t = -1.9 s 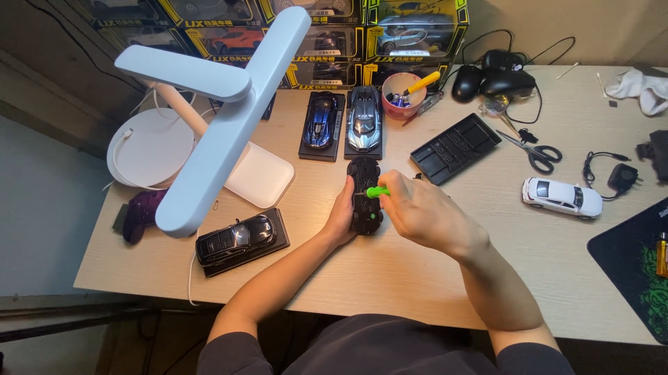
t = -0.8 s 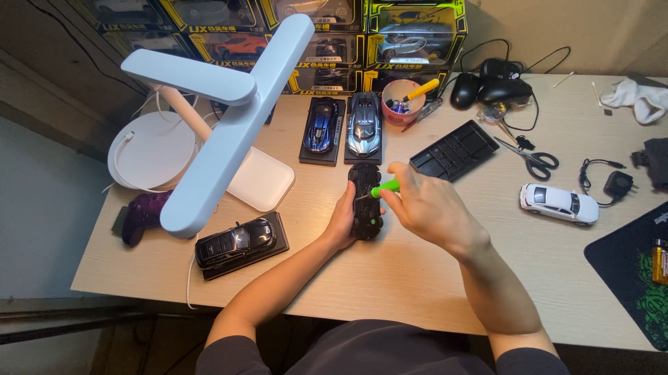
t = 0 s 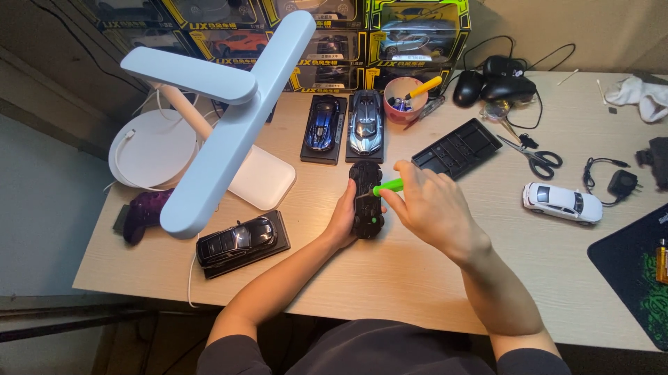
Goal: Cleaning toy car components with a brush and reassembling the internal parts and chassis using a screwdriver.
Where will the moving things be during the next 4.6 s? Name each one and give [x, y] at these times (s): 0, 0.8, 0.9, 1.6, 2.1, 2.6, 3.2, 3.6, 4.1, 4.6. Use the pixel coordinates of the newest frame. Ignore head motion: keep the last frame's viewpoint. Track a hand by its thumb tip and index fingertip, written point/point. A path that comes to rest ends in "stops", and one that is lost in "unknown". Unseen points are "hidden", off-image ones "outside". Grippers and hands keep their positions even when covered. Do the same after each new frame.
green-handled screwdriver: [388, 187] [387, 189] [387, 187] [382, 193] [387, 190] [384, 191] [383, 191] [386, 190] [428, 177] [413, 196]
right hand: [383, 192]/[397, 174] [382, 186]/[409, 184] [379, 193]/[394, 174] [375, 202]/[387, 183] [382, 190]/[406, 187] [379, 194]/[401, 188] [384, 196]/[393, 187] [381, 197]/[394, 182] [443, 187]/[443, 173] [425, 199]/[422, 190]

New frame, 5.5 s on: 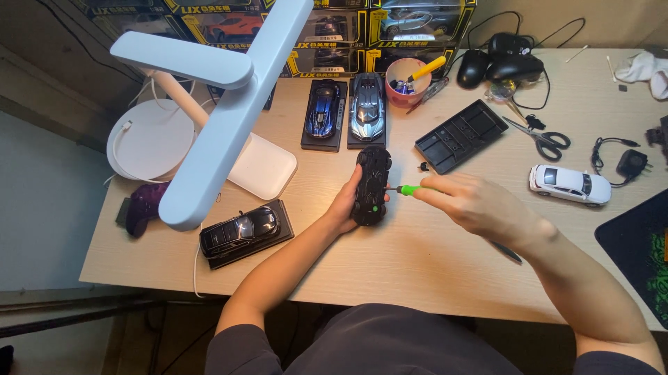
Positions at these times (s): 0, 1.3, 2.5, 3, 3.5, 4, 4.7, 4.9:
green-handled screwdriver: [412, 190] [413, 184] [413, 185] [413, 181] [412, 174] [413, 178] stops
right hand: [436, 199]/[421, 197] [419, 193]/[432, 182] [422, 193]/[433, 183] [424, 185]/[431, 173] [420, 175]/[429, 163] [419, 178]/[442, 176] [416, 188]/[426, 177] [409, 181]/[431, 172]

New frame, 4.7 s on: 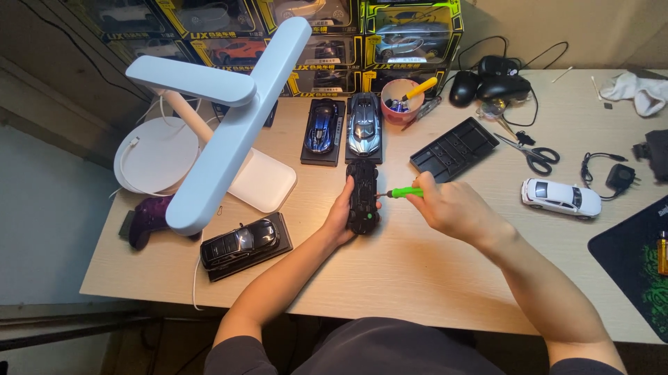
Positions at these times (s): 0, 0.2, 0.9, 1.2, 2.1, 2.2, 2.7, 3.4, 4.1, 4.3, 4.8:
purple toy car with black chassis: [362, 197] [364, 196] [362, 196] [364, 197] [365, 188] [362, 184] [385, 147] [375, 143] [380, 190] [383, 191] [365, 192]
green-handled screwdriver: [404, 192] [406, 190] [413, 193] [408, 192] [520, 159] [561, 151] [591, 173] [525, 175] [526, 183] [531, 183] [515, 185]
left hand: [352, 177]/[376, 192] [352, 176]/[376, 192] [351, 177]/[373, 191] [355, 176]/[374, 188] [352, 174]/[380, 177] [345, 167]/[378, 168] [361, 139]/[399, 129] [360, 130]/[391, 132] [380, 208]/[377, 181] [380, 212]/[381, 174] [434, 203]/[423, 163]
right hand: [411, 200]/[420, 189] [405, 193]/[426, 185] [415, 202]/[424, 183] [412, 199]/[420, 190] [497, 159]/[508, 164] [534, 155]/[542, 162] [546, 180]/[563, 177] [526, 182]/[541, 179] [536, 192]/[531, 191] [530, 192]/[526, 189] [521, 197]/[506, 187]

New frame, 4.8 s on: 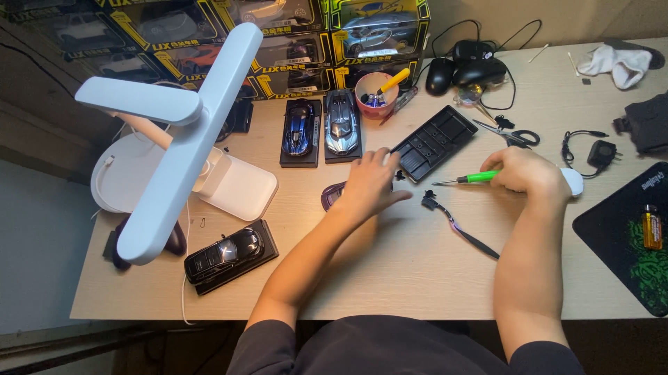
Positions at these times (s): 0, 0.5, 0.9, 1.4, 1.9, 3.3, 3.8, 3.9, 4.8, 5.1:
purple toy car with black chassis: [338, 195] [338, 195] [338, 195] [351, 192] [364, 189] [380, 149] [351, 149] [340, 151] hidden hidden
green-handled screwdriver: [475, 178] [445, 174] [435, 177] stops
black rectangular display base: [432, 144] [438, 138] [439, 118] [436, 136] [531, 106] [401, 148] [376, 155] [364, 165] [357, 183] [358, 184]
left hand: [412, 197]/[398, 158] [416, 170]/[419, 136] [427, 162]/[411, 107] [414, 188]/[412, 115] [371, 208]/[362, 175] [382, 145]/[374, 115] [369, 148]/[372, 145] [351, 154]/[370, 156] [333, 174]/[370, 174] [333, 175]/[369, 175]
right hand: [498, 182]/[484, 174] [463, 178]/[461, 171] [459, 148]/[493, 99] [433, 177]/[451, 100] [484, 144]/[547, 77] [407, 141]/[388, 117] [408, 148]/[408, 120] [402, 152]/[412, 117] [409, 172]/[408, 167] [397, 184]/[393, 179]

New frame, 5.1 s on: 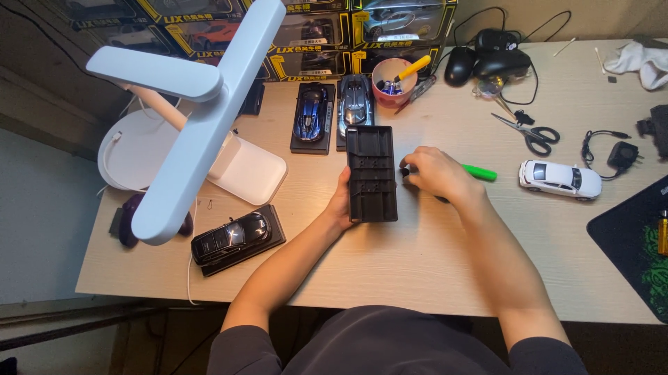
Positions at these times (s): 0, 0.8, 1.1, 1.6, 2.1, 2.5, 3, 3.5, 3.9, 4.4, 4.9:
black rectangular display base: [372, 174] [371, 172] [371, 171] [371, 171] [372, 171] [375, 171] [376, 173] [392, 207] [459, 239] [416, 206] [381, 182]
small black thumbscrew: [405, 171] [365, 179] [362, 180] hidden hidden hidden hidden [380, 220] [438, 248] [399, 221] hidden
left hand: [347, 163]/[382, 165] [345, 161]/[381, 166] [343, 161]/[382, 165] [345, 162]/[381, 167] [349, 164]/[379, 173] [353, 163]/[382, 173] [354, 164]/[383, 173] [335, 180]/[393, 174] [350, 177]/[404, 174] [355, 174]/[408, 176] [354, 172]/[394, 176]
right hand: [412, 176]/[408, 170] [366, 178]/[366, 176] [365, 179]/[365, 180] [362, 182]/[364, 182] [362, 184]/[360, 178] [365, 184]/[374, 189] [367, 181]/[376, 187] [395, 139]/[380, 153] [398, 143]/[386, 152] [418, 142]/[409, 143] [380, 195]/[373, 193]

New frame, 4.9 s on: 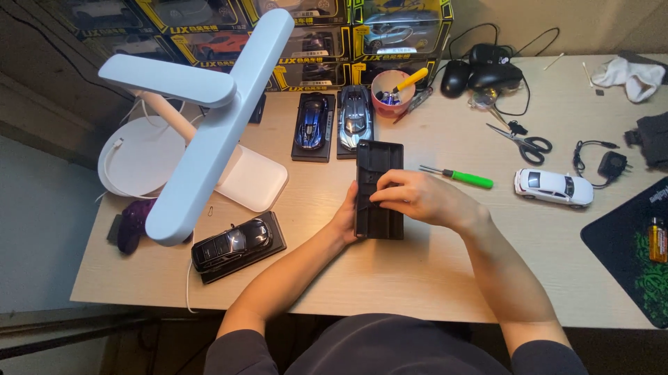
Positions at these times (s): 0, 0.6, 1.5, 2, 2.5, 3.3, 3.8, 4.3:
right hand: [381, 201]/[374, 199] [368, 201]/[374, 204] [372, 206]/[378, 204] [369, 200]/[386, 206] [370, 201]/[386, 207] [377, 206]/[382, 205] [378, 209]/[377, 200] [368, 200]/[384, 204]

